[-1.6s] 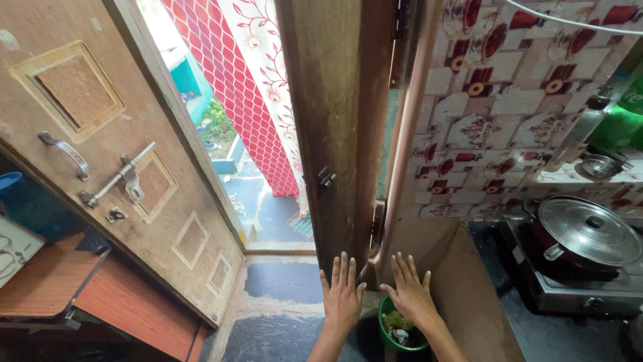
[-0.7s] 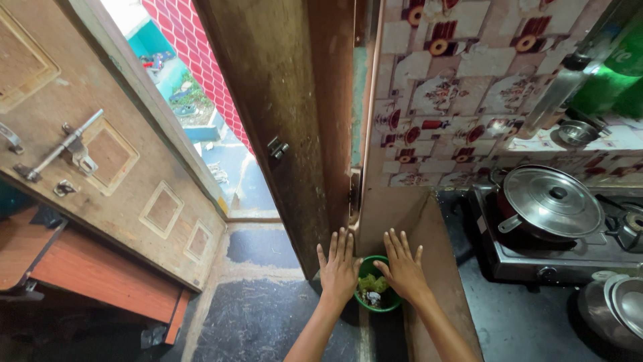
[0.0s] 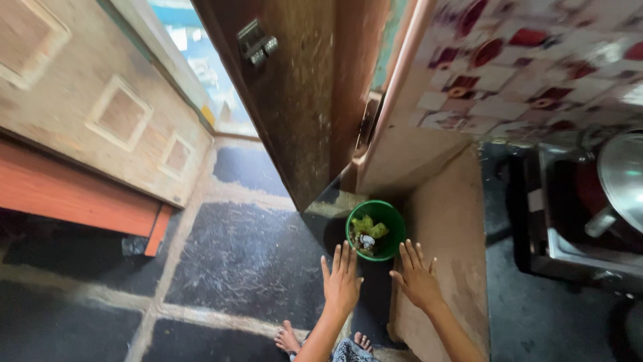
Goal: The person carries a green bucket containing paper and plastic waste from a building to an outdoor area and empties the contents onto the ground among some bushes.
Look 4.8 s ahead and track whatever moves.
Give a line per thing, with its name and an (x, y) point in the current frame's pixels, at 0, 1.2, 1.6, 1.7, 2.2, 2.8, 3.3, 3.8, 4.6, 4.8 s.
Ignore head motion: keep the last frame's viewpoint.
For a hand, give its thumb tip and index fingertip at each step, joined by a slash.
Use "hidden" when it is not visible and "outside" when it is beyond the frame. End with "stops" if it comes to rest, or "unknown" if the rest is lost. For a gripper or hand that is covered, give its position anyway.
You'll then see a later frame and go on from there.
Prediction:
green plastic bucket: (375, 230) (375, 230) (333, 254) (320, 262) (252, 244) (218, 182) (207, 112) (216, 56) outside outside
left hand: (361, 279)/(352, 247) (343, 278)/(333, 258) (307, 277)/(297, 273) (294, 282)/(286, 281) (212, 281)/(208, 279) (155, 190)/(163, 191) (140, 100)/(153, 105) (154, 36)/(166, 43) outside outside
right hand: (392, 273)/(403, 245) (371, 254)/(378, 256) (341, 282)/(346, 266) (333, 291)/(335, 275) (269, 248)/(272, 243) (224, 156)/(235, 172) (213, 77)/(222, 90) (220, 15)/(229, 28) outside outside

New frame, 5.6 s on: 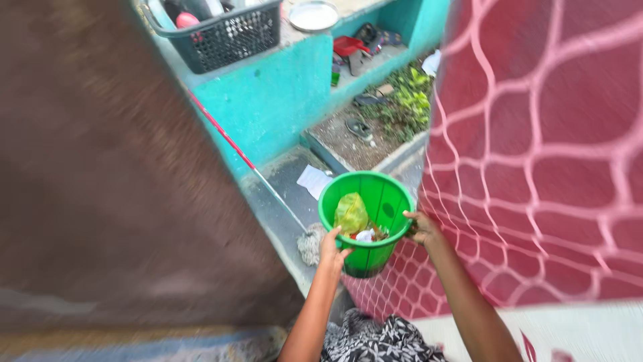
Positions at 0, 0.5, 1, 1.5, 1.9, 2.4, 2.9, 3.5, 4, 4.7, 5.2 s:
green plastic bucket: (366, 219) (348, 184) (328, 181) (309, 177) (291, 169) (292, 163) (290, 162) stops
small white paper scrap: hidden hidden hidden (348, 197) (348, 197) (343, 195) (286, 165) (286, 157) (285, 156) (283, 156) hidden
shiny silver wrapper: hidden hidden (331, 175) (331, 175) (331, 175) (331, 175) (327, 171) (295, 176) hidden hidden hidden
printed paper sheet with red stripes: (313, 181) (313, 181) (313, 181) (313, 181) (313, 181) (313, 181) (313, 181) (313, 181) (313, 181) (321, 167) (292, 156)
small green wrapper: hidden hidden hidden hidden hidden hidden hidden (329, 178) (330, 175) (331, 166) (291, 163)
left hand: (339, 226)/(339, 225) (332, 205)/(333, 204) (315, 196)/(315, 198) (303, 194)/(301, 194) (282, 181)/(281, 181) (286, 169)/(281, 166) (284, 167)/(281, 167) (284, 159)/(282, 160) stops
right hand: (403, 209)/(402, 210) (381, 174)/(380, 178) (353, 180)/(357, 179) (345, 187)/(347, 184) (350, 204)/(347, 196) (345, 196)/(344, 193) (327, 174)/(324, 170) (329, 192)/(328, 182) (327, 188)/(326, 181) (335, 175)/(331, 167) (302, 161)/(298, 159)

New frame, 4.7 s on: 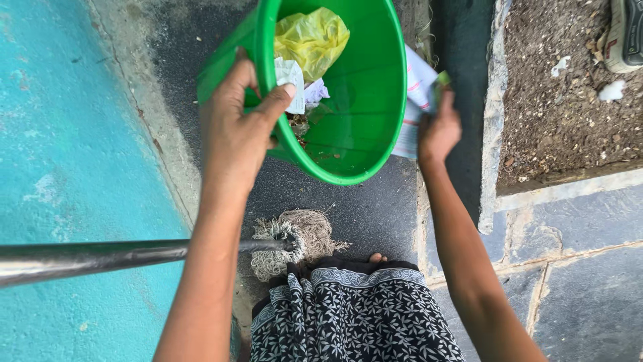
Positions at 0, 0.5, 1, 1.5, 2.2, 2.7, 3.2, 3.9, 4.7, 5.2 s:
green plastic bucket: (311, 85) (298, 89) (309, 84) (311, 73) (296, 66) (312, 96) (435, 232) outside outside outside
printed paper sheet with red stripes: (417, 101) (337, 102) (328, 52) (304, 60) (281, 48) (304, 92) (467, 298) outside outside outside
small green wrapper: (442, 80) (322, 64) hidden hidden hidden hidden hidden hidden hidden hidden
thin green plant stalk: (426, 35) (426, 35) (426, 35) (426, 35) outside (395, 57) outside outside outside outside
left hand: (290, 87)/(278, 96) (305, 103)/(272, 110) (324, 95)/(286, 101) (287, 89)/(270, 99) (283, 91)/(270, 98) (294, 136)/(283, 117) (392, 278)/(369, 231) outside outside outside
right hand: (432, 121)/(441, 90) (370, 92)/(361, 78) (357, 88)/(309, 62) (427, 99)/(415, 69) (446, 87)/(448, 48) (402, 216)/(379, 203) outside/(577, 346) (624, 169)/outside (540, 94)/(535, 78) outside/(636, 7)

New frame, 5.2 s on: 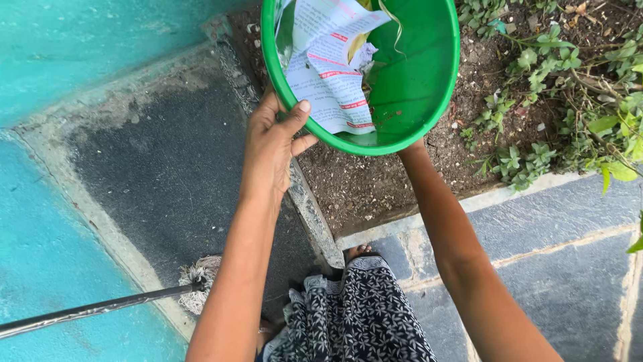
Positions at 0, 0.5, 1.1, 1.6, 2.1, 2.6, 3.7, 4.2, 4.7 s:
green plastic bucket: (360, 68) (370, 44) (409, 120) (520, 278) outside outside outside outside outside
printed paper sheet with red stripes: (327, 65) (341, 51) (384, 129) (495, 276) outside outside outside outside outside
thin green plant stalk: (392, 22) outside (448, 72) (589, 255) outside outside outside outside outside
small white crumpled wad: hidden (453, 144) (499, 217) (557, 309) outside outside outside outside outside
left hand: (307, 103)/(311, 97) (319, 98)/(315, 76) (376, 188)/(354, 152) (461, 304)/(448, 288) outside/(612, 291) outside outside outside outside
right hand: (409, 95)/(393, 78) (443, 145)/(450, 135) (485, 214)/(505, 180) outside outside outside outside outside outside

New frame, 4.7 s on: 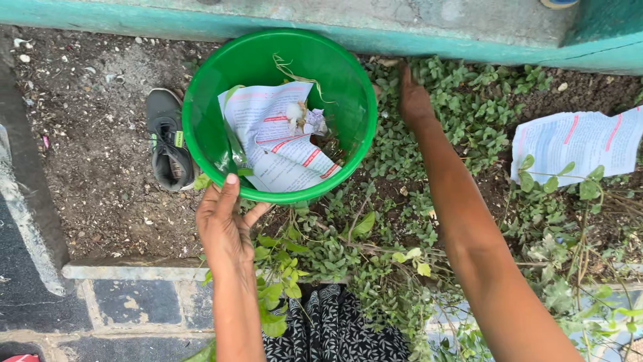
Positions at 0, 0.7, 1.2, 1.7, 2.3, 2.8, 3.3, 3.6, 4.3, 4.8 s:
green plastic bucket: (279, 117) (278, 115) (278, 116) (372, 128) (473, 132) (475, 133) (480, 131) (469, 135) (430, 158) (433, 166)
printed paper sheet with red stripes: (274, 137) (269, 132) (269, 133) (355, 130) (457, 127) (459, 124) (465, 122) (452, 121) hidden hidden
thin green plant stalk: (297, 76) (291, 76) (292, 76) (389, 88) (516, 101) (516, 104) (522, 101) (515, 104) hidden hidden
brown cardboard strip: (376, 92) (383, 101) (390, 108) (389, 149) (466, 152) (463, 151) (468, 149) (459, 154) hidden hidden
printed paper sheet with red stripes: (577, 147) (577, 147) (577, 147) (577, 147) (577, 147) (596, 156) (623, 159) (575, 200) (425, 162) (441, 177)
left hand: (232, 175)/(237, 174) (234, 171)/(239, 167) (236, 171)/(241, 168) (364, 181)/(354, 183) (443, 169)/(424, 177) (440, 173)/(428, 177) (448, 161)/(430, 168) (434, 160)/(414, 169) (394, 202)/(379, 200) (403, 212)/(396, 189)
right hand: (406, 91)/(402, 61) (390, 102)/(385, 95) (386, 106)/(390, 98) (448, 172)/(448, 156) (545, 174)/(566, 150) (530, 145)/(530, 126) outside (580, 187)/(582, 191) (379, 161)/(387, 143) (439, 197)/(462, 174)

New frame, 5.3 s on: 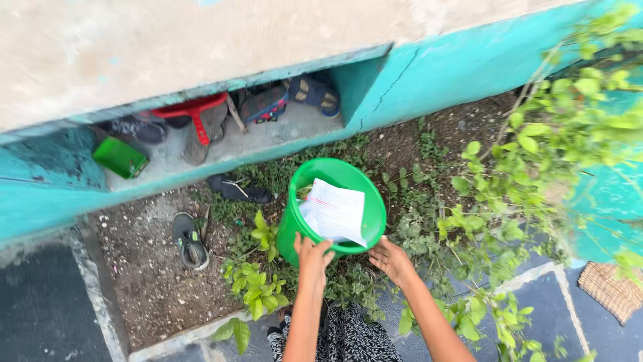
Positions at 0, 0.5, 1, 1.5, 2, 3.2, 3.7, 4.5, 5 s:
green plastic bucket: (334, 211) (386, 246) (460, 313) outside outside outside outside outside outside
printed paper sheet with red stripes: (336, 212) (391, 252) (475, 321) outside outside outside outside outside outside
left hand: (329, 238)/(318, 227) (359, 272)/(359, 256) (432, 322)/(424, 303) outside outside outside outside outside outside
right hand: (382, 237)/(378, 239) (428, 294)/(419, 288) outside/(476, 349) outside outside outside outside outside outside

